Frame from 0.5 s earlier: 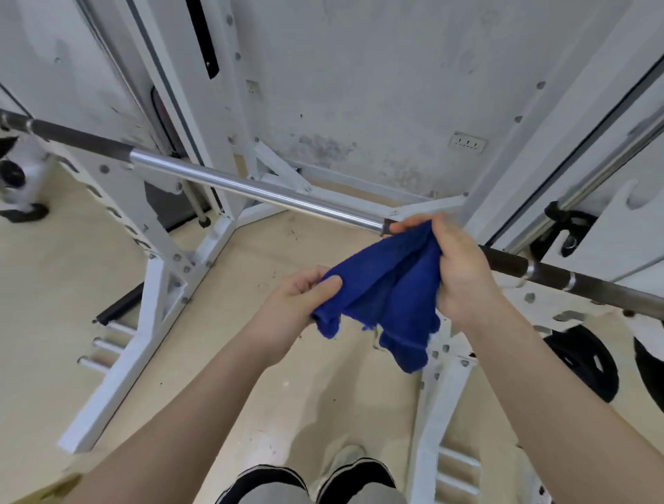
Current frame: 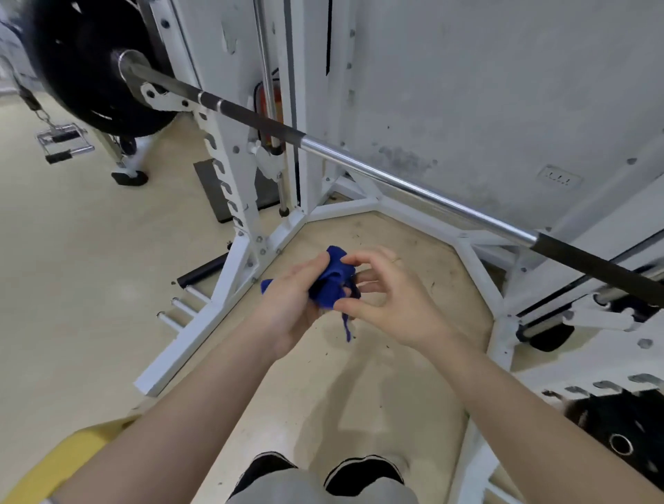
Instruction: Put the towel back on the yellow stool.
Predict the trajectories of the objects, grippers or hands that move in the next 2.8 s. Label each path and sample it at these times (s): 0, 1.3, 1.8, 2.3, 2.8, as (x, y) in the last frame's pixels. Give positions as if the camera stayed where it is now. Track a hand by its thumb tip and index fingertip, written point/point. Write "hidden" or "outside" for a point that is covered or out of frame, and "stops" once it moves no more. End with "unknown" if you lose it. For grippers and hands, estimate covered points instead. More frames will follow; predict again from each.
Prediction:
blue towel: (332, 281) (197, 337) (137, 393) outside outside
left hand: (328, 253)/(356, 272) (204, 348)/(204, 358) (116, 406)/(115, 427) outside outside
right hand: (331, 304)/(337, 266) (183, 294)/(167, 305) (172, 349)/(156, 362) (29, 436)/(15, 449) (17, 475)/(13, 487)

